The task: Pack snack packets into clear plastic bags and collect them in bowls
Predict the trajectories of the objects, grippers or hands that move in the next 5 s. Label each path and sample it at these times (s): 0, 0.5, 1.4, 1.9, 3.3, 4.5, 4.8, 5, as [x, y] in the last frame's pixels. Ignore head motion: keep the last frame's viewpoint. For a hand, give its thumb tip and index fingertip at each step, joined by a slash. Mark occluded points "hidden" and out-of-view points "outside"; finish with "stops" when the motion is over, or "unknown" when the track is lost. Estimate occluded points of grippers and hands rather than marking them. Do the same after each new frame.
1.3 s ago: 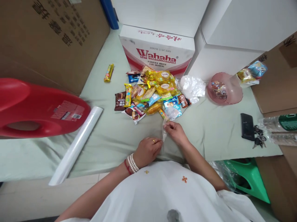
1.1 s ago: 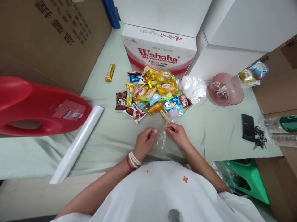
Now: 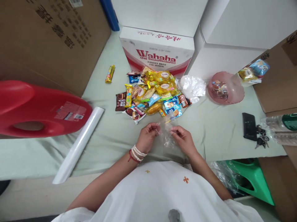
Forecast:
clear plastic bag: [167, 131] [174, 143] [167, 142] [167, 139] [168, 139] [174, 144] [174, 142] [177, 142]
yellow snack packet: [166, 88] [166, 88] [166, 88] [166, 88] [166, 88] [181, 132] [175, 122] [173, 123]
left hand: [159, 131]/[158, 127] [153, 132]/[156, 132] [157, 126]/[166, 129] [153, 137]/[147, 125] [158, 140]/[163, 131] [154, 137]/[156, 126] [152, 141]/[157, 130] [154, 142]/[170, 141]
right hand: [170, 132]/[169, 132] [192, 145]/[191, 140] [179, 144]/[176, 131] [185, 123]/[183, 124] [175, 148]/[170, 139] [184, 126]/[178, 122] [174, 130]/[172, 120] [178, 129]/[173, 122]

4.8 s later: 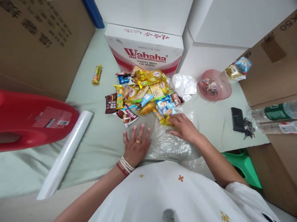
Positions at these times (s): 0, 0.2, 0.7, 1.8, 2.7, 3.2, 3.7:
clear plastic bag: [169, 141] [172, 140] [171, 140] [171, 135] [167, 126] stops
yellow snack packet: [169, 121] [168, 122] [171, 123] [165, 130] [165, 130] [165, 130] [160, 129]
yellow snack packet: [147, 109] [147, 109] [147, 109] [147, 109] [147, 109] [153, 113] [150, 112]
left hand: [148, 141]/[152, 130] [150, 142]/[165, 140] [153, 133]/[156, 126] [153, 141]/[154, 135] [156, 127]/[143, 114] [147, 124]/[148, 123] [154, 130]/[158, 124]
right hand: [169, 129]/[166, 119] [173, 127]/[167, 121] [175, 126]/[168, 120] [184, 133]/[180, 134] [156, 110]/[157, 112] [161, 117]/[158, 116] [161, 135]/[154, 134]

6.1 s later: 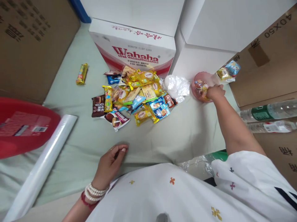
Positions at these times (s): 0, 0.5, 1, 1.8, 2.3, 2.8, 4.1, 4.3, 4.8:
clear plastic bag: hidden hidden [174, 122] [167, 127] [159, 125] [157, 128] [151, 127] [150, 132] [152, 137]
left hand: [126, 149]/[128, 148] [126, 147]/[128, 146] [146, 130]/[147, 130] [158, 131]/[158, 132] [155, 129]/[153, 131] [153, 129]/[146, 125] [139, 130]/[133, 127] [131, 128]/[125, 126] [156, 143]/[151, 144]
right hand: [202, 86]/[205, 89] [185, 92]/[184, 92] [174, 126]/[175, 126] [172, 132]/[170, 128] [174, 131]/[176, 131] [161, 130]/[161, 131] [161, 126]/[159, 125] [160, 126]/[162, 128] [161, 128]/[164, 129]

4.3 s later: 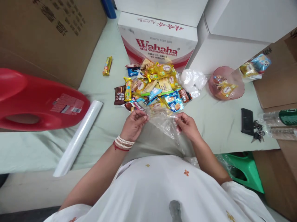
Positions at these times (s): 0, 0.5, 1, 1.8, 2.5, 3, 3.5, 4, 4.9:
clear plastic bag: [165, 122] [166, 127] [173, 134] [174, 130] [176, 131] [177, 129] [172, 131] [170, 130] [169, 133]
left hand: [148, 116]/[143, 114] [170, 133]/[164, 134] [163, 135]/[158, 134] [163, 141]/[159, 140] [177, 151]/[175, 149] [168, 142]/[165, 143] [172, 142]/[168, 143] [167, 142]/[166, 143] [163, 138]/[162, 138]
right hand: [175, 118]/[176, 120] [176, 120]/[178, 121] [183, 123]/[184, 122] [177, 149]/[175, 150] [184, 151]/[182, 147] [190, 141]/[189, 144] [176, 141]/[174, 142] [170, 140]/[169, 141] [175, 141]/[176, 143]

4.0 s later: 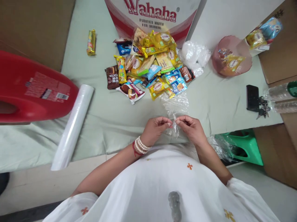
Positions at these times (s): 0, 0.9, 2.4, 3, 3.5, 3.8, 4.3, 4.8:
clear plastic bag: [175, 111] [175, 113] [173, 124] [171, 122] [173, 125] [175, 127] [174, 127] [172, 126]
left hand: [173, 123]/[172, 125] [169, 118]/[167, 120] [169, 108]/[165, 110] [166, 110]/[163, 108] [181, 106]/[178, 109] [181, 108]/[180, 111] [178, 106]/[173, 111] [174, 100]/[173, 108]
right hand: [176, 121]/[175, 122] [183, 119]/[184, 123] [183, 106]/[182, 109] [184, 108]/[179, 103] [183, 112]/[179, 103] [184, 110]/[181, 109] [182, 108]/[184, 113] [178, 108]/[178, 111]

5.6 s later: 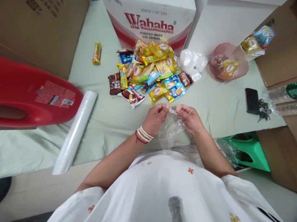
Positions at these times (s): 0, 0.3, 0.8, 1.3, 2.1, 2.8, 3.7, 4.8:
clear plastic bag: [171, 128] [170, 127] [168, 125] [167, 128] [168, 131] [166, 132] [166, 128] [151, 115]
left hand: [173, 105]/[169, 112] [170, 105]/[167, 113] [164, 105]/[161, 115] [166, 110]/[161, 114] [165, 126]/[163, 129] [163, 123]/[163, 127] [162, 107]/[155, 111] [136, 107]/[128, 100]
right hand: [176, 109]/[177, 113] [175, 108]/[178, 113] [174, 107]/[178, 114] [172, 123]/[171, 126] [180, 131]/[178, 133] [164, 123]/[167, 125] [171, 111]/[175, 115] [191, 112]/[190, 113]

